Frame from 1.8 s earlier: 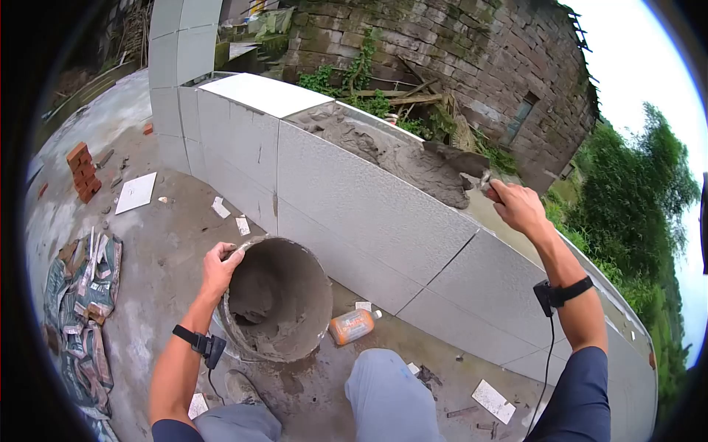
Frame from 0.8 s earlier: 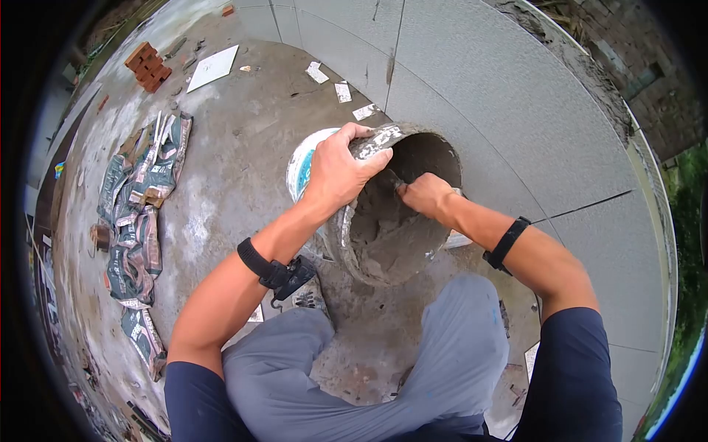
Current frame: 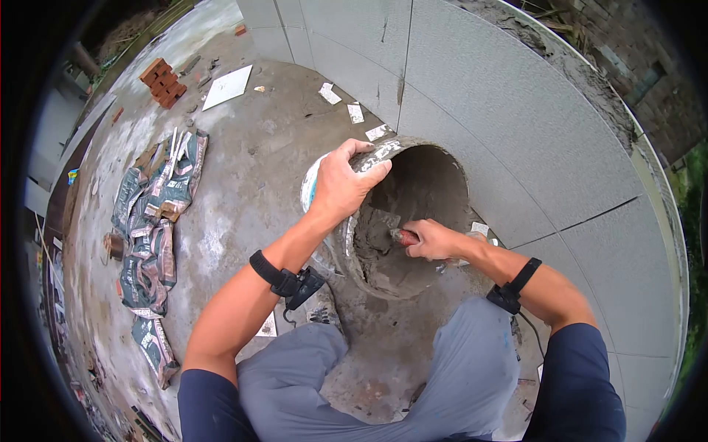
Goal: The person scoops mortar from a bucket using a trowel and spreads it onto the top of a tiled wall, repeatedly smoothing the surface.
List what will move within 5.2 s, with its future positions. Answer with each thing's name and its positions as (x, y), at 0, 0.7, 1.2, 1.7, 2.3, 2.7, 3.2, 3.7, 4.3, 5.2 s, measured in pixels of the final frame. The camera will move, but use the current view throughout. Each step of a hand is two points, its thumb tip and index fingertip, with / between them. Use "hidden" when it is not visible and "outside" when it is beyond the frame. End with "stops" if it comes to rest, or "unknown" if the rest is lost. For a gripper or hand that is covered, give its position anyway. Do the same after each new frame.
white and teal mortar bucket: (392, 217) (384, 197) (394, 209) (395, 211) (388, 215) (385, 210) (389, 206) (388, 196) (397, 205) (391, 218)
red-handled trowel: (389, 231) (569, 190) (579, 38) (493, 184) (406, 237) (378, 239) (408, 236) (581, 130) (591, 46) (426, 229)
left hand: (384, 164)/(370, 150) (347, 129)/(339, 126) (365, 143)/(351, 136) (366, 144)/(353, 138) (383, 154)/(367, 145) (373, 149)/(358, 141) (362, 134)/(353, 135) (340, 125)/(339, 129) (354, 134)/(351, 135) (381, 147)/(360, 139)
right hand: (412, 253)/(411, 242) (606, 258)/(598, 248) (601, 76)/(600, 66) (541, 243)/(547, 219) (434, 254)/(429, 244) (396, 270)/(402, 258) (437, 275)/(443, 264) (633, 199)/(616, 182) (618, 77)/(620, 66) (453, 240)/(448, 236)

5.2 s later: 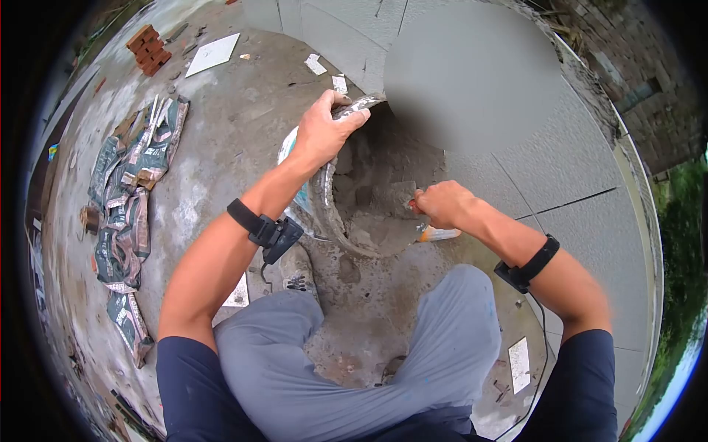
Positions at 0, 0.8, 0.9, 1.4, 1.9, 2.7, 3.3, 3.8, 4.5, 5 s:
white and teal mortar bucket: (371, 182) (375, 180) (374, 179) (370, 169) (378, 169) (373, 170) (371, 173) (370, 169) (318, 137) (312, 128)
red-handled trowel: (404, 198) (357, 215) (358, 214) (418, 201) (638, 150) (565, 125) (391, 208) (358, 222) (445, 78) (631, 54)
left hand: (366, 112)/(345, 104) (375, 121)/(359, 109) (372, 121)/(356, 109) (345, 95)/(336, 96) (347, 98)/(340, 99) (345, 100)/(335, 98) (364, 118)/(346, 109) (371, 127)/(358, 104) (291, 55)/(297, 77) (202, 91)/(198, 103)
right hand: (430, 211)/(425, 207) (378, 247)/(382, 235) (375, 247)/(381, 237) (453, 249)/(450, 225) (659, 229)/(655, 197) (599, 203)/(603, 169) (419, 226)/(412, 217) (378, 262)/(383, 244) (509, 98)/(503, 104) (658, 81)/(654, 77)

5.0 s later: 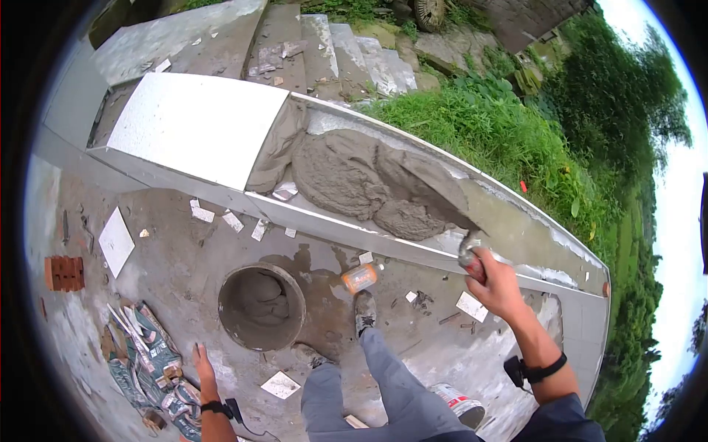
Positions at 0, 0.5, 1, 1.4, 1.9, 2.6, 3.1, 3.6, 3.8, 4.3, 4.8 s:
white and teal mortar bucket: (261, 307) (261, 307) (261, 307) (261, 307) (264, 307) (268, 305) (292, 307) (316, 310) stops
red-handled trowel: (456, 219) (506, 217) (503, 231) (420, 289) (251, 290) (282, 288) (294, 288) (328, 302) (332, 295) (345, 308) (334, 316)
left hand: (204, 351)/(199, 348) (270, 407)/(265, 398) (249, 383)/(238, 375) (207, 338)/(203, 334) (217, 308)/(217, 304) (225, 312)/(222, 303) (268, 318)/(257, 299) (305, 322)/(293, 303) (308, 325)/(297, 305) (319, 327)/(310, 308) (316, 331)/(305, 312)
right hand: (466, 280)/(471, 257) (515, 252)/(517, 243) (520, 263)/(522, 257) (433, 340)/(442, 329) (273, 309)/(270, 293) (294, 310)/(294, 293) (299, 301)/(301, 293) (342, 325)/(340, 315) (338, 310)/(339, 301) (348, 325)/(347, 319) (344, 329)/(342, 328)

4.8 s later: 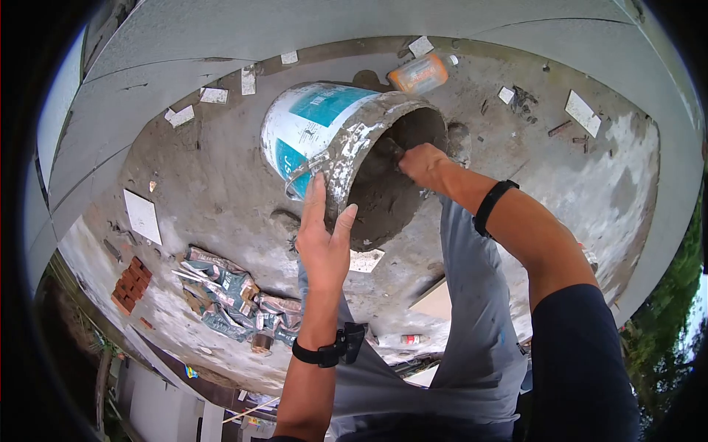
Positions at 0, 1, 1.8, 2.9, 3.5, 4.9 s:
white and teal mortar bucket: (356, 162) (362, 152) (321, 156) (340, 152) (346, 150) (350, 145)
red-handled trowel: (394, 151) (365, 193) hidden (352, 108) (386, 116) (364, 162)
left hand: (353, 208)/(320, 177) (311, 194)/(282, 171) (276, 188)/(248, 160) (305, 189)/(274, 164) (336, 199)/(300, 177) (321, 202)/(288, 180)
right hand: (417, 171)/(413, 168) (406, 213)/(399, 205) unknown

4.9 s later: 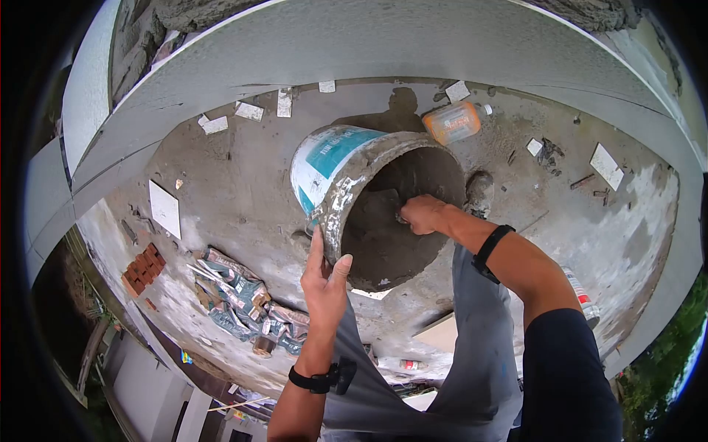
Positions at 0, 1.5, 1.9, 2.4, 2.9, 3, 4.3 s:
white and teal mortar bucket: (379, 204) (358, 215) (366, 210) (369, 206) (360, 206) stops
red-handled trowel: (389, 208) hidden (430, 173) (391, 216) (389, 252) (391, 258) (439, 214)
left hand: (347, 257)/(318, 230) (335, 239)/(305, 208) (352, 248)/(321, 219) (349, 249)/(322, 226) (305, 243)/(288, 220) (300, 243)/(285, 220) (310, 233)/(291, 208)

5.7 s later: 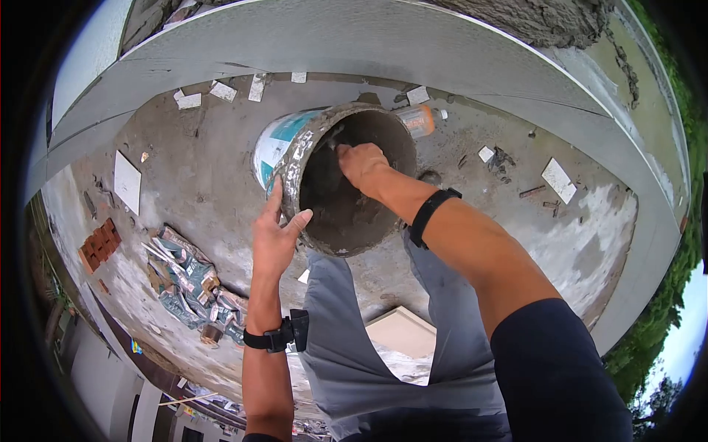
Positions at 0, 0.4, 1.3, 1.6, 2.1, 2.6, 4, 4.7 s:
white and teal mortar bucket: (338, 177) (335, 181) (327, 185) (323, 181) (327, 180) (336, 182) (243, 179) (222, 194)
red-handled trowel: (335, 139) (357, 161) hidden hidden (358, 175) (343, 195) (218, 182) (364, 307)
left hand: (310, 212)/(281, 180) (312, 220)/(283, 190) (340, 228)/(306, 196) (333, 232)/(301, 203) (323, 233)/(292, 204) (304, 227)/(276, 196) (206, 176)/(208, 162) (180, 257)/(171, 235)
right hand: (355, 170)/(347, 154) (379, 192)/(370, 171) (372, 165)/(372, 160) (371, 170)/(371, 169) (377, 185)/(374, 185) (377, 209)/(368, 199) (281, 265)/(282, 236) (397, 361)/(407, 328)

